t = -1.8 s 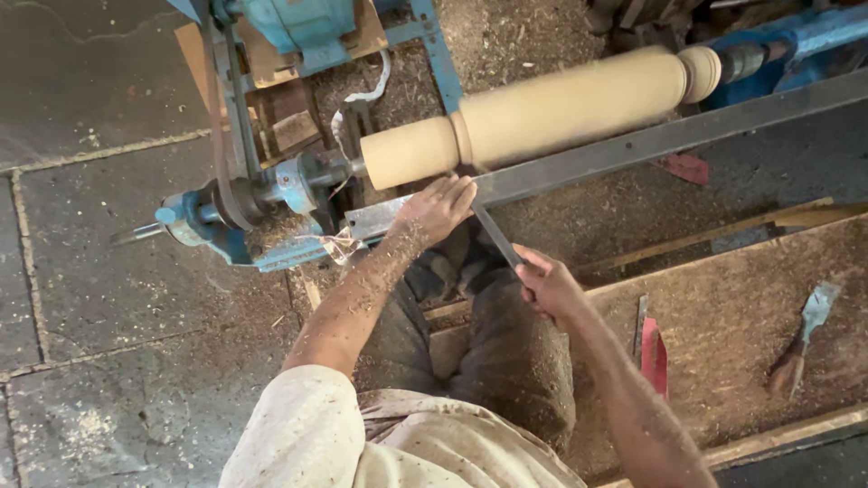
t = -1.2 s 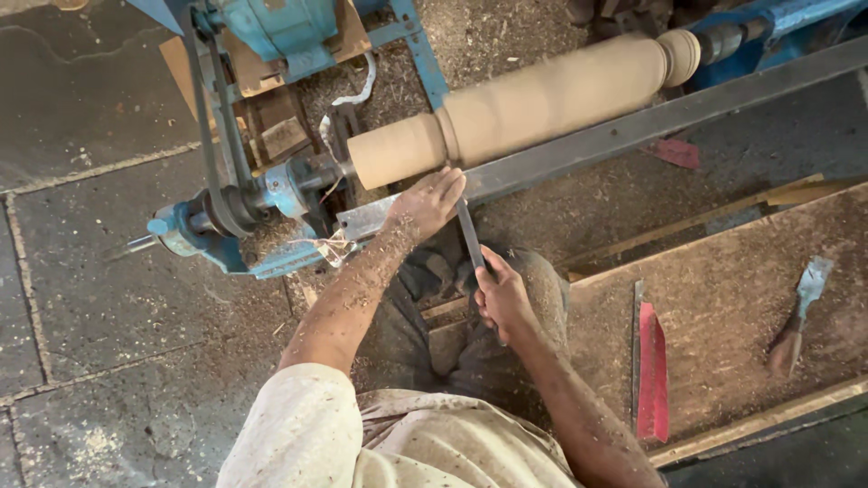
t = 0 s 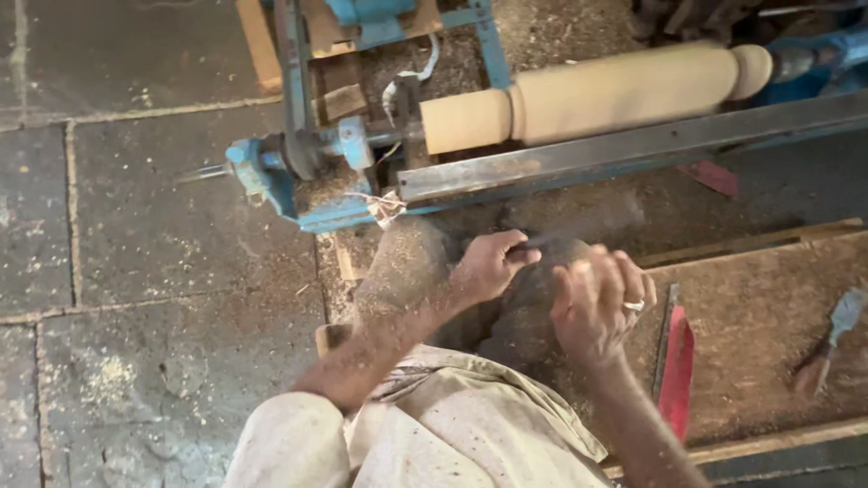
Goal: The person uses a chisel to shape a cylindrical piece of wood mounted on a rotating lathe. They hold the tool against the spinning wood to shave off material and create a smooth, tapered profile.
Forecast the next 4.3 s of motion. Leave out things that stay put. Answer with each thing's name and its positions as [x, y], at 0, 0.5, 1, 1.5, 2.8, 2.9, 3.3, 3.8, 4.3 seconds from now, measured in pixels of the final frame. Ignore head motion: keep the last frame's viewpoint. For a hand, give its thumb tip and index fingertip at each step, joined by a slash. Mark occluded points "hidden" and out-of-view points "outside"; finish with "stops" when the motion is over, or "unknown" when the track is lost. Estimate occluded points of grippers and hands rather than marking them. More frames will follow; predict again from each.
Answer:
long flat steel chisel: [549, 237] [460, 251] [465, 232] [473, 235] [463, 234] [462, 233] [463, 235] [455, 242] [461, 243]
left hand: [533, 258]/[523, 253] [436, 206]/[451, 182] [441, 198]/[448, 177] [448, 205]/[450, 175] [442, 198]/[450, 173] stops
right hand: [538, 283]/[538, 249] [463, 273]/[460, 266] [468, 263]/[472, 241] [476, 255]/[478, 234] [463, 262]/[467, 239] [464, 259]/[468, 237] [465, 256]/[467, 234] [452, 270]/[463, 246] [459, 266]/[469, 243]

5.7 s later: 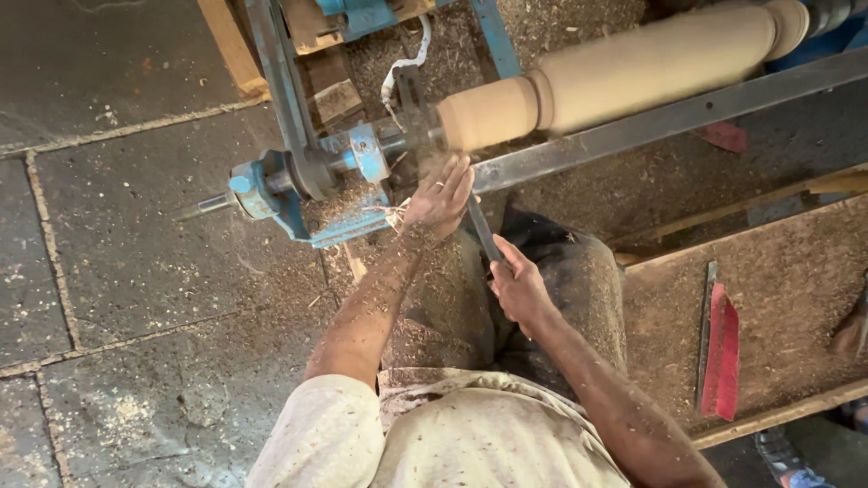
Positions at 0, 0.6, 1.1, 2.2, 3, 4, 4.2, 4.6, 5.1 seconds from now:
left hand: [472, 194]/[468, 166] [470, 192]/[465, 164] [468, 206]/[480, 180] [466, 195]/[477, 176] [476, 197]/[475, 172] [475, 195]/[472, 171] [475, 196]/[471, 170] [477, 205]/[482, 182] [469, 205]/[479, 181]
right hand: [493, 264]/[491, 237] [493, 260]/[491, 234] [482, 273]/[485, 246] [486, 266]/[489, 239] [487, 264]/[487, 237] [490, 260]/[488, 235] [492, 258]/[489, 233] [484, 271]/[487, 244] [475, 275]/[482, 250]

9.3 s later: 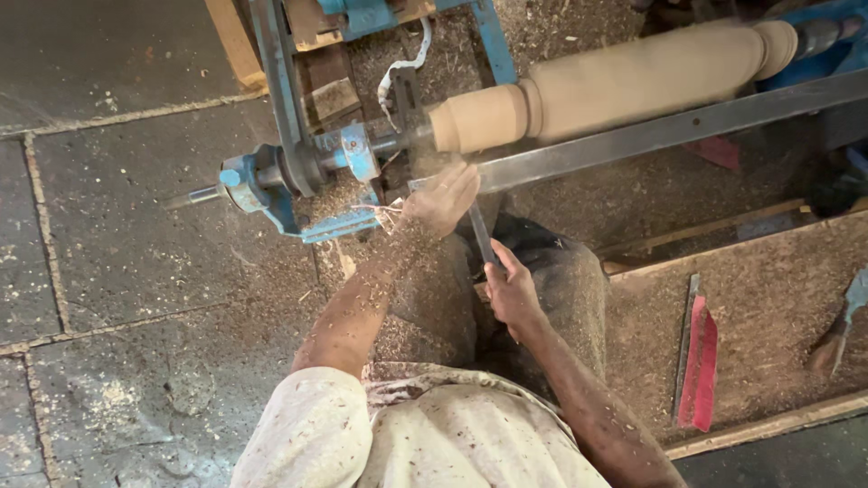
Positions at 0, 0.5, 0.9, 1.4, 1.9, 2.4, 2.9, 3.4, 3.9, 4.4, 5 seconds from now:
long flat steel chisel: [486, 244] [485, 243] [483, 238] [490, 239] [470, 249] [474, 247] [478, 244] [484, 239] [480, 243] [463, 250] [454, 252]
left hand: [468, 205]/[472, 175] [464, 198]/[471, 175] [465, 196]/[469, 172] [459, 199]/[464, 174] [458, 208]/[469, 180] [454, 206]/[465, 177] [453, 202]/[464, 175] [451, 200]/[462, 173] [455, 202]/[462, 175] [466, 207]/[461, 180] [464, 209]/[463, 183]
right hand: [486, 267]/[489, 243] [486, 263]/[485, 240] [488, 262]/[486, 240] [494, 259]/[490, 236] [468, 276]/[477, 251] [476, 274]/[480, 247] [481, 270]/[483, 242] [490, 264]/[486, 240] [483, 264]/[481, 240] [461, 275]/[467, 252] [446, 280]/[460, 256]

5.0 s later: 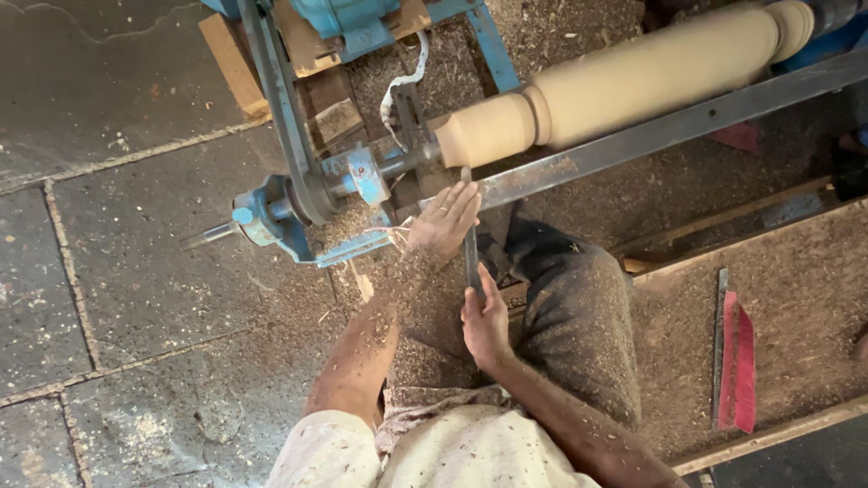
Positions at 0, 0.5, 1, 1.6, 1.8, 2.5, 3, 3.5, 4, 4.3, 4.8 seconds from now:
long flat steel chisel: [472, 263] [476, 263] [495, 253] [506, 253] [472, 297] [513, 280] [510, 266] [509, 265] [505, 267] [510, 263] [511, 259]
left hand: [479, 219]/[476, 193] [480, 221]/[477, 194] [468, 216]/[478, 188] [387, 284]/[381, 243] [465, 306]/[448, 269] [484, 242]/[506, 215] [487, 225]/[500, 200] stops
right hand: [466, 292]/[478, 265] [473, 294]/[483, 268] [501, 281]/[502, 255] [503, 285]/[513, 257] [498, 308]/[486, 284] [517, 305]/[511, 307] [518, 299]/[517, 266] [515, 297]/[515, 266] [508, 296]/[510, 268] [514, 294]/[515, 264] [517, 288]/[516, 258]

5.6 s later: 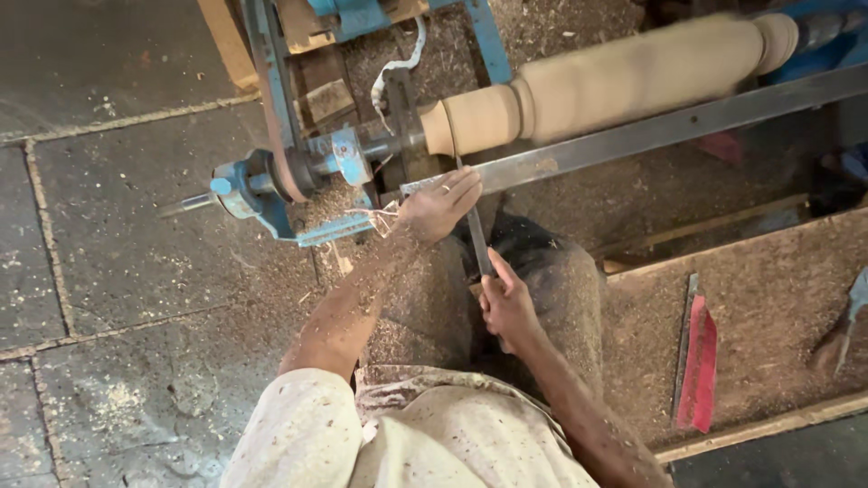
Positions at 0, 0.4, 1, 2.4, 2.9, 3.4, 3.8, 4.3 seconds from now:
long flat steel chisel: [481, 251] [484, 251] [489, 252] [502, 241] [493, 247] [524, 238] [500, 244] [510, 240]
left hand: [463, 208]/[476, 185] [461, 207]/[475, 185] [463, 204]/[479, 185] [471, 202]/[483, 176] [472, 202]/[482, 177] [479, 202]/[492, 175] stops
right hand: [483, 281]/[488, 254] [489, 276]/[492, 248] [493, 275]/[494, 248] [512, 268]/[509, 243] [498, 274]/[499, 249] [534, 262]/[529, 236] [504, 271]/[504, 248] [516, 269]/[514, 242]

